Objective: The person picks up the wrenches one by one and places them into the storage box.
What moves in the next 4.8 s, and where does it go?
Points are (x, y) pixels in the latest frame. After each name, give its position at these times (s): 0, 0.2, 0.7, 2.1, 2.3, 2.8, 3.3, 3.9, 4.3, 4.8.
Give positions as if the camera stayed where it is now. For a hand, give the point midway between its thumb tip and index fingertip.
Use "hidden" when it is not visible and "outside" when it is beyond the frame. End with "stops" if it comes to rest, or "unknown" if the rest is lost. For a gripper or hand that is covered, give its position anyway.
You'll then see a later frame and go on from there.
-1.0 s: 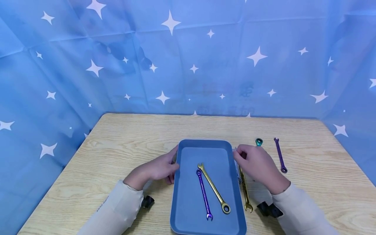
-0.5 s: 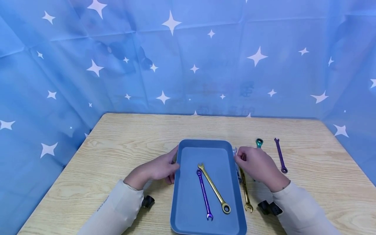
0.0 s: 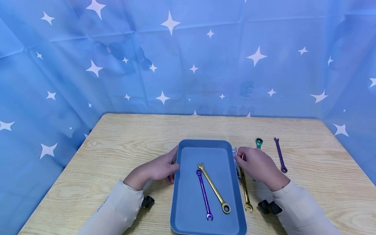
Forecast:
dark gold ratchet wrench: (244, 183) (244, 183) (244, 183) (248, 186) (248, 186) (249, 187) stops
right hand: (241, 161) (241, 162) (243, 167) (246, 171) stops

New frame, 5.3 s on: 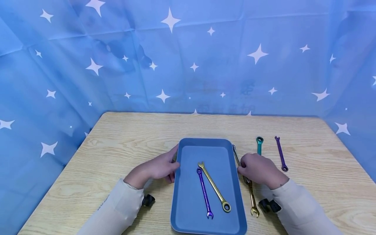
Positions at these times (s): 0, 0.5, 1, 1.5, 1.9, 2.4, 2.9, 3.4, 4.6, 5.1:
silver open-end wrench: (240, 164) (240, 165) (240, 163) (239, 163) (238, 161) (238, 160) (240, 157) (240, 152) (233, 151) (231, 153)
right hand: (248, 170) (248, 170) (248, 169) (247, 167) (247, 166) (247, 165) (249, 163) (249, 158) (242, 159) (240, 161)

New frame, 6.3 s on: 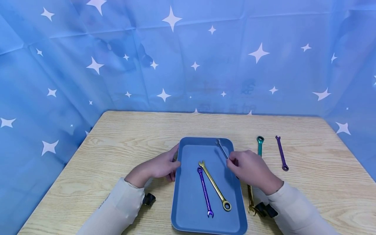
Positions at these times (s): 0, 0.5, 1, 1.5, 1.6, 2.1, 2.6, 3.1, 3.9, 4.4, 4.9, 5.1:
silver open-end wrench: (228, 159) (227, 162) (226, 166) (224, 169) (224, 169) (223, 173) (222, 174) stops
right hand: (237, 165) (236, 169) (236, 171) (234, 175) (234, 175) (233, 177) (231, 180) (231, 181) (230, 179) (230, 175) (229, 171) (230, 170)

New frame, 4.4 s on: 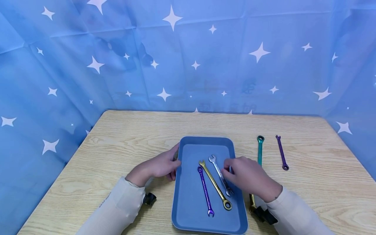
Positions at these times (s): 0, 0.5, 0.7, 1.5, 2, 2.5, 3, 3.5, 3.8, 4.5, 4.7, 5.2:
right hand: (230, 175) (229, 171) (230, 169) (233, 165) (234, 165) (235, 165) (237, 164) (239, 164) stops

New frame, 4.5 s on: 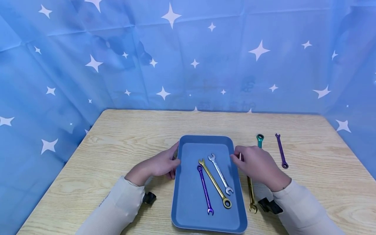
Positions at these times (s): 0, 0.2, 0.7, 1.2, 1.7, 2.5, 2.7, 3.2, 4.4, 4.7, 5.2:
right hand: (239, 159) (239, 160) (240, 160) (239, 160) (239, 160) (241, 160) (242, 160) (244, 158) (252, 159) (254, 159) (255, 163)

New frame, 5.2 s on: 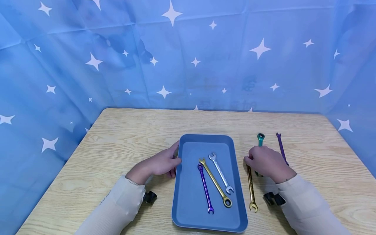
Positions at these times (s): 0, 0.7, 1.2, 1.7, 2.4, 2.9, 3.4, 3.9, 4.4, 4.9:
dark gold ratchet wrench: (250, 183) (251, 183) (250, 181) (250, 181) (251, 180) (252, 180) (253, 182) (253, 182) (251, 178) (249, 174)
right hand: (256, 162) (255, 166) (253, 166) (253, 168) (253, 167) (253, 168) (254, 173) (254, 173) (253, 169) (251, 165)

